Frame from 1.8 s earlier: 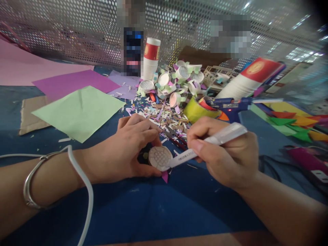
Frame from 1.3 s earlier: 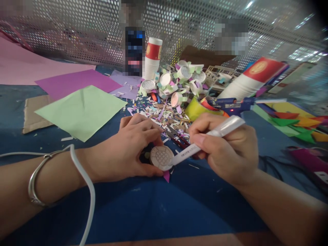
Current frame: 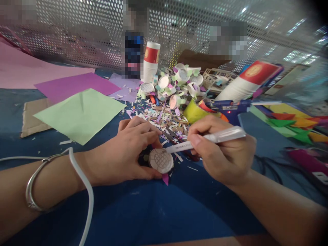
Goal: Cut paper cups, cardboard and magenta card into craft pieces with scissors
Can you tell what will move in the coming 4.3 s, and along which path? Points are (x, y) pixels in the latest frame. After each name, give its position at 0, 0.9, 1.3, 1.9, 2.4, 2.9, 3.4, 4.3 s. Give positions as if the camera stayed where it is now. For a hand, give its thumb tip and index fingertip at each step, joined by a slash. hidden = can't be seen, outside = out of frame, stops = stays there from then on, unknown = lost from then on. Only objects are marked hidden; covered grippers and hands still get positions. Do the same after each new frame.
white marker pen: (205, 141) (199, 145) (198, 146) (199, 154) (201, 153) (207, 153) (214, 150) (221, 138)
right hand: (193, 136)/(190, 145) (185, 141)/(184, 147) (185, 143)/(183, 150) (186, 146)/(185, 156) (190, 145)/(188, 157) (193, 145)/(194, 159) (195, 143)/(197, 156) (205, 132)/(204, 144)

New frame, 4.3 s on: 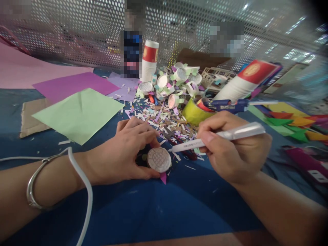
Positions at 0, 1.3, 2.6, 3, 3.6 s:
paper-cup turtle with patterned shell: (159, 159) (160, 135) (159, 134) (162, 123) (181, 58)
white marker pen: (216, 138) (169, 157) stops
left hand: (160, 175)/(156, 150) (152, 141)/(161, 125) (165, 132)/(149, 128) (146, 108)/(139, 106) (145, 114)/(140, 113)
right hand: (201, 132)/(200, 143) (174, 140)/(170, 137) (164, 149)/(165, 152) (168, 134)/(172, 146) (175, 74)/(170, 82)

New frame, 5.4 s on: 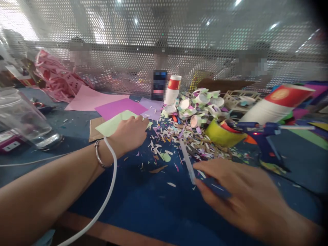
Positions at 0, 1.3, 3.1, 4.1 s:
red and white paper cup: (174, 84) (174, 84) (176, 81) (185, 121)
left hand: (145, 131)/(146, 127) (132, 126)/(139, 123) (179, 89)/(171, 84) (191, 134)/(182, 122)

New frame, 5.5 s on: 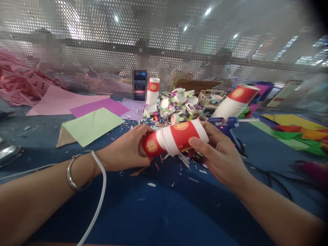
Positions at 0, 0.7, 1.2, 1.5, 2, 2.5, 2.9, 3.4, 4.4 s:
red and white paper cup: (186, 135) (167, 160) (172, 152) (171, 153) (172, 152) (165, 159) (161, 161) (159, 141) (159, 143)
red and white paper cup: (155, 143) (139, 128) (140, 124) stops
left hand: (150, 159)/(155, 138) (147, 137)/(136, 123) (157, 141)/(152, 124) (152, 134)/(150, 121) (167, 157)/(164, 138) (167, 178)/(163, 151) (168, 175)/(157, 159) (165, 159)/(159, 131) (163, 155)/(157, 130)
right hand: (189, 138)/(187, 128) (169, 172)/(168, 145) (174, 167)/(175, 137) (172, 167)/(174, 138) (173, 167)/(175, 139) (168, 174)/(168, 144) (170, 169)/(167, 144) (179, 145)/(178, 140) (184, 147)/(187, 149)

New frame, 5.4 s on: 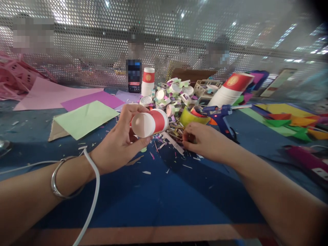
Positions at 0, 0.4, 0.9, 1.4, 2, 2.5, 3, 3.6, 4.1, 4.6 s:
red and white paper cup: (151, 123) (155, 125) (159, 126) (165, 133) (161, 130) (159, 122) (164, 118) (165, 118) (165, 123) (159, 115)
small dark scissors: (183, 137) (184, 126) (181, 119) (184, 118) (184, 116) (180, 120) (179, 126) (187, 120) (189, 117) (182, 122)
left hand: (151, 140)/(146, 116) (156, 140)/(150, 120) (157, 140)/(154, 134) (162, 137)/(160, 133) (162, 139)/(160, 128) (164, 136)/(161, 126) (165, 128)/(161, 117) (171, 129)/(157, 113) (164, 129)/(153, 116) (160, 125)/(149, 113)
right hand: (184, 143)/(186, 143) (185, 132)/(188, 133) (177, 123)/(176, 123) (178, 123)/(179, 129) (178, 122)/(178, 126) (180, 126)/(176, 130) (183, 127)/(176, 133) (189, 121)/(184, 119) (179, 123)/(181, 131) unknown

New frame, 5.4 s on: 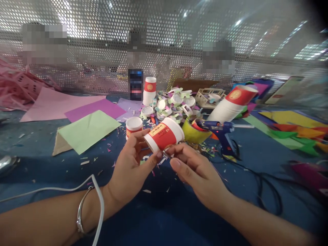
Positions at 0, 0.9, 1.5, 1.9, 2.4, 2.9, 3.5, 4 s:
red and white paper cup: (164, 136) (162, 134) (165, 141) (160, 136) (161, 136) (160, 138) (165, 141) (166, 143)
small dark scissors: (169, 155) (167, 156) (168, 157) (169, 156) (169, 157) (169, 158) (174, 162) (173, 161)
left hand: (163, 152)/(152, 133) (163, 151)/(151, 134) (164, 156)/(151, 140) (162, 149)/(148, 138) (161, 148)/(148, 133) (161, 151)/(150, 134) (167, 156)/(154, 143) (168, 159)/(153, 147)
right hand: (170, 159)/(168, 158) (171, 157)/(169, 162) (172, 154)/(171, 162) (171, 152)/(175, 164) (170, 152)/(176, 165) (170, 153)/(176, 166) (170, 152)/(171, 164) (170, 155)/(170, 167)

